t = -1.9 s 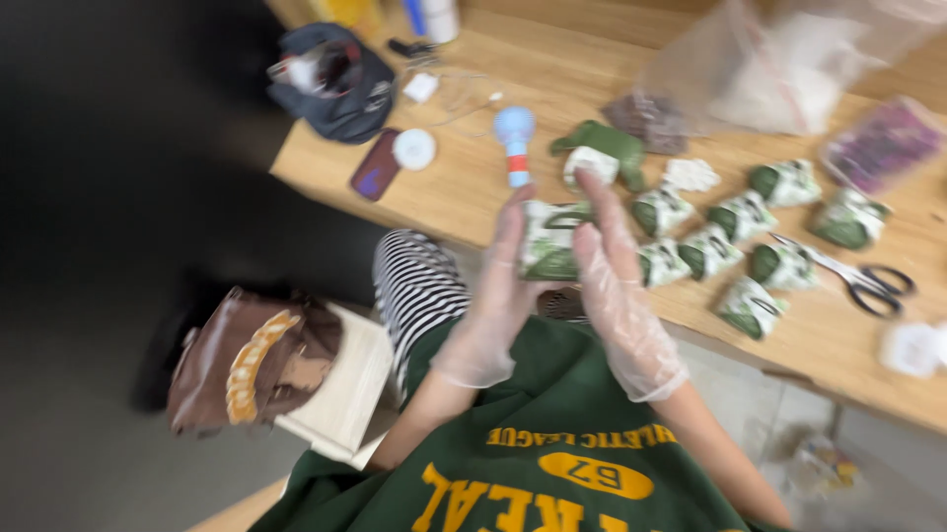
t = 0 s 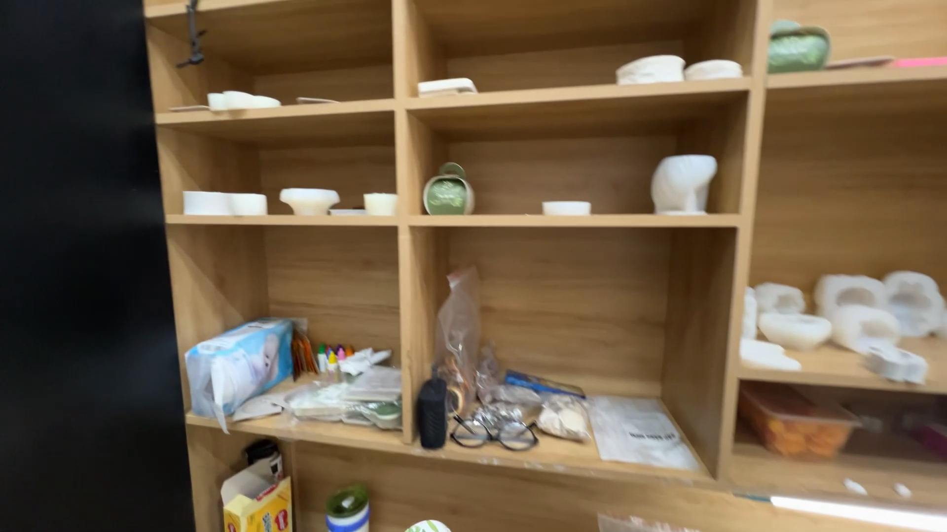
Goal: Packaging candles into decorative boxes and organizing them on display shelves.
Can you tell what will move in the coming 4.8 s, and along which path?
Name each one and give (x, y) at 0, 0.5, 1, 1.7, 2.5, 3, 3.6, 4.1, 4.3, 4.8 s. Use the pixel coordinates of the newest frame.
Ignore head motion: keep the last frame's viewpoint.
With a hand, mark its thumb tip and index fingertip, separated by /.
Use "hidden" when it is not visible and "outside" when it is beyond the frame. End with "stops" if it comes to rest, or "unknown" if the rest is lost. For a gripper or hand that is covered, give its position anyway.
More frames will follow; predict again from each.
green and white leaf-print gift box: hidden hidden (359, 297) (564, 59) (552, 82) (547, 88) (543, 81) (543, 81) (543, 81) hidden
green and white leaf-print gift box: hidden (534, 59) (489, 74) (489, 77) (490, 86) (492, 90) (489, 85) (489, 85) (489, 85) hidden

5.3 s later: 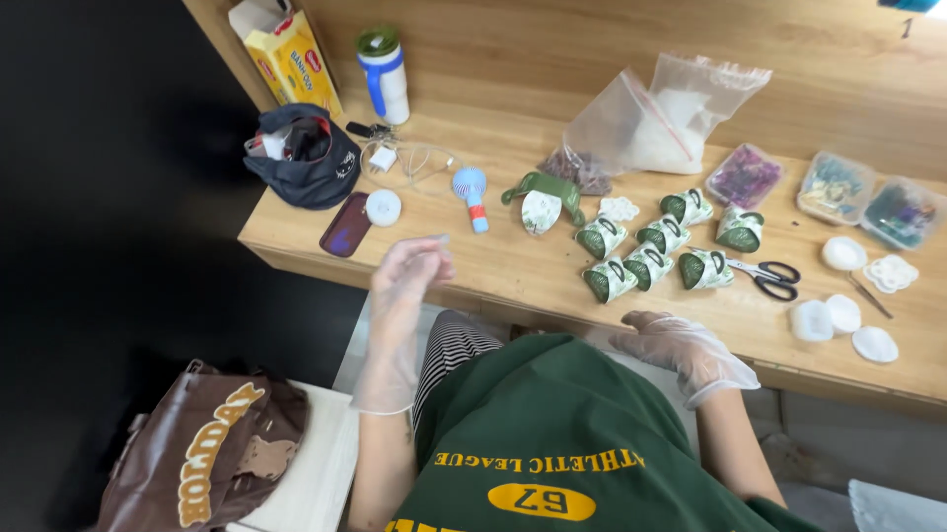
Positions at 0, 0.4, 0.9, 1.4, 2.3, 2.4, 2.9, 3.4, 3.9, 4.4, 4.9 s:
foldable green and white leaf-print gift box: (543, 204) (543, 204) (543, 204) (543, 204) (549, 211) (548, 209) (552, 178) (514, 177) (524, 221) (529, 210) (533, 278)
left hand: (431, 255)/(438, 242) (438, 287)/(444, 282) (470, 276)/(471, 274) (455, 281)/(454, 280) (491, 271)/(490, 265) (491, 272)/(488, 266) (492, 276)/(490, 270) (486, 195)/(450, 173) (505, 203)/(481, 167) (503, 202)/(464, 168) (495, 203)/(505, 208)
right hand: (611, 338)/(623, 314) (578, 280)/(585, 261) (589, 219)/(595, 174) (569, 207)/(573, 154) (572, 204)/(583, 177) (569, 200)/(579, 172) (578, 164)/(589, 145) (555, 166)/(514, 178) (540, 200)/(547, 166) (561, 199)/(559, 183) (566, 188)/(546, 164)

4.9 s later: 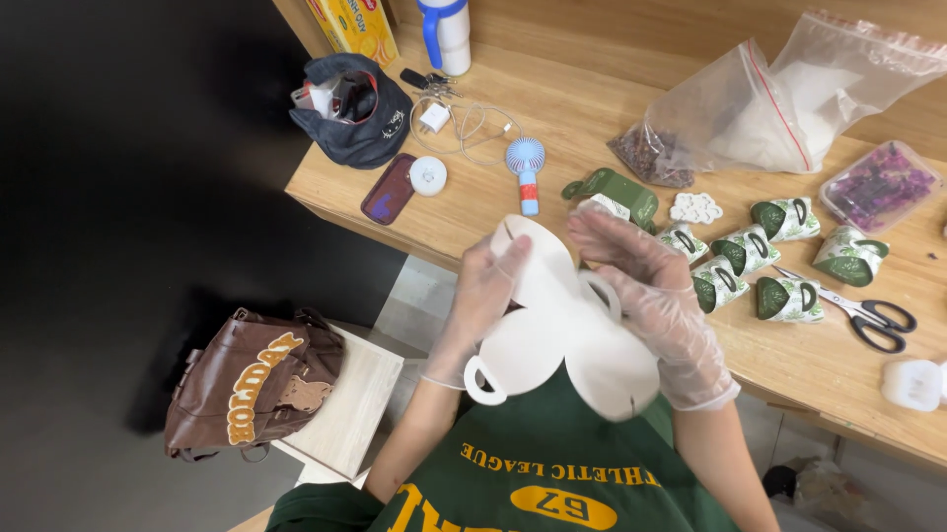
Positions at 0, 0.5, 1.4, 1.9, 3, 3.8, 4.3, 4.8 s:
foldable green and white leaf-print gift box: (559, 322) (563, 311) (560, 319) (558, 331) (561, 320) (554, 300) (552, 288) (531, 271)
left hand: (524, 243)/(536, 245) (545, 258)/(553, 229) (551, 254)/(552, 238) (556, 266)/(558, 246) (545, 262)/(546, 254) (546, 258)/(545, 249) (515, 244)/(514, 238) (470, 228)/(470, 225)
right hand: (600, 271)/(587, 219) (584, 278)/(581, 256) (579, 272)/(590, 274) (566, 287)/(583, 294) (590, 286)/(588, 277) (578, 262)/(584, 262) (586, 255)/(596, 238) (572, 331)/(544, 297)

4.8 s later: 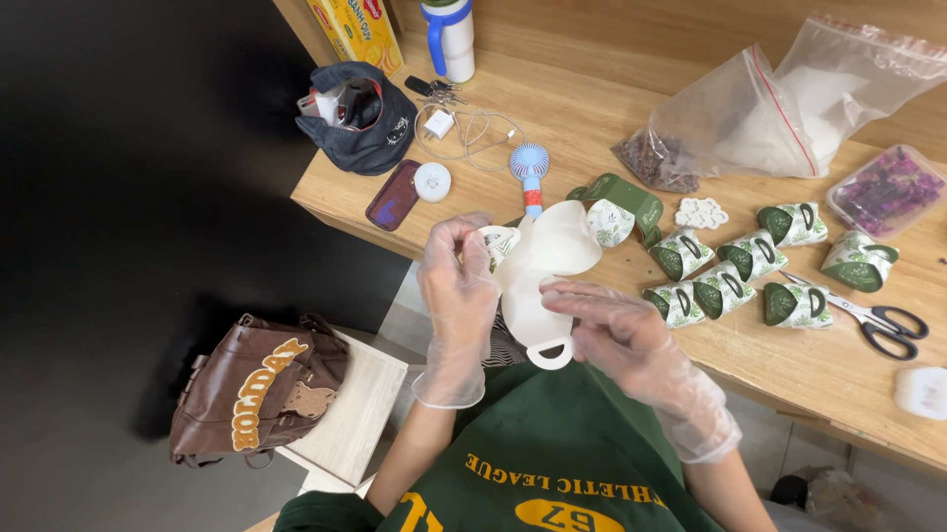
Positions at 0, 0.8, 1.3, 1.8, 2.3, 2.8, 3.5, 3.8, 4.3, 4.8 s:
foldable green and white leaf-print gift box: (539, 278) (574, 266) (567, 266) (561, 273) (575, 263) (583, 247) (572, 231) (573, 220) (588, 232) (564, 227)
left hand: (476, 234)/(477, 232) (525, 249)/(526, 243) (537, 252)/(536, 243) (541, 255)/(537, 246) (569, 268)/(552, 261) (572, 274)/(562, 264) (557, 262)/(544, 258) (548, 259)/(534, 258) (570, 276)/(567, 263) (563, 270)/(558, 267)
right hand: (579, 338)/(551, 304) (575, 277)/(580, 266) (587, 277)/(593, 259) (581, 284)/(597, 241) (591, 266)/(604, 239) (586, 266)/(586, 278) (551, 280)/(549, 289) (557, 276)/(568, 291) (583, 268)/(587, 275) (577, 272)/(574, 276)

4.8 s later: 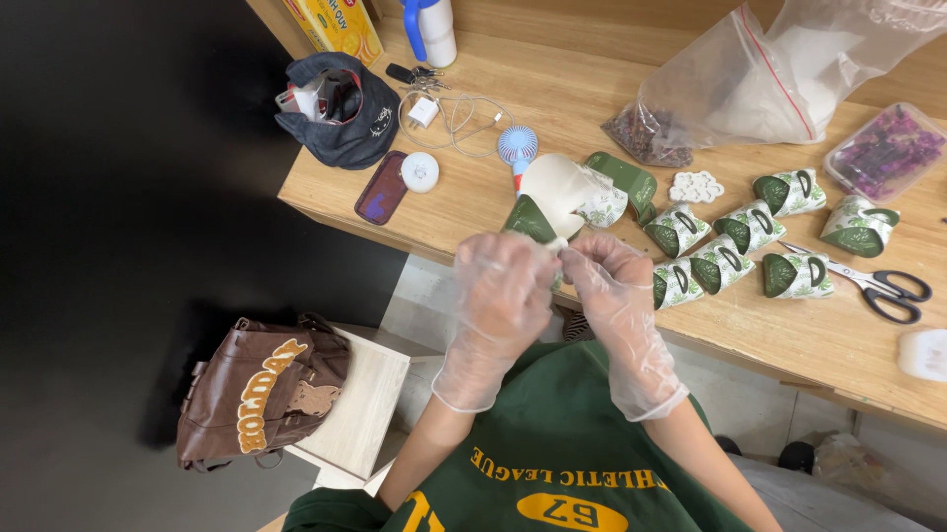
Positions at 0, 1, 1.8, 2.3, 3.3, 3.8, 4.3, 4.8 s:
foldable green and white leaf-print gift box: (550, 211) (579, 244) (561, 275) (559, 290) (552, 271) (505, 261) (552, 203) (389, 242)
green and white leaf-print gift box: (721, 265) (721, 265) (721, 265) (721, 265) (721, 265) (734, 262) (673, 203) (286, 170)
left hand: (551, 257)/(545, 254) (527, 250)/(528, 239) (539, 254)/(540, 234) (545, 261)/(538, 232) (518, 234)/(550, 219) (467, 246)/(498, 239) (528, 180)/(532, 172) (355, 231)/(363, 226)
right hand: (568, 257)/(565, 262) (616, 239)/(684, 175) (579, 281)/(576, 206) (574, 272)/(568, 247) (562, 275)/(566, 265) (703, 276)/(716, 265) (687, 216)/(689, 221) (364, 216)/(351, 193)

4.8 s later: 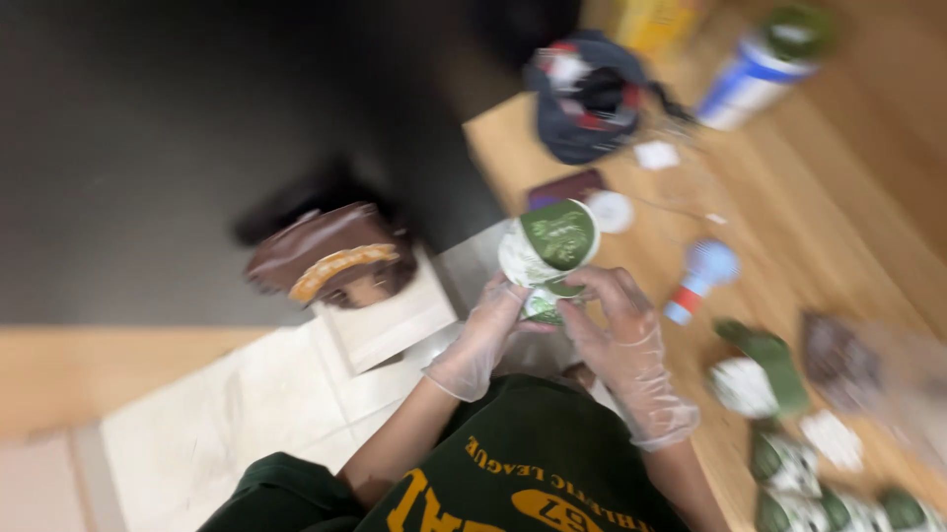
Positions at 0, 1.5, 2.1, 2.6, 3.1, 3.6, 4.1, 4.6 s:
foldable green and white leaf-print gift box: (547, 303) outside outside outside outside outside outside outside
green and white leaf-print gift box: (549, 241) outside outside outside outside outside outside hidden
left hand: (532, 277)/(534, 261) outside outside outside outside outside outside unknown
right hand: (564, 302)/(574, 280) outside outside outside outside outside outside unknown

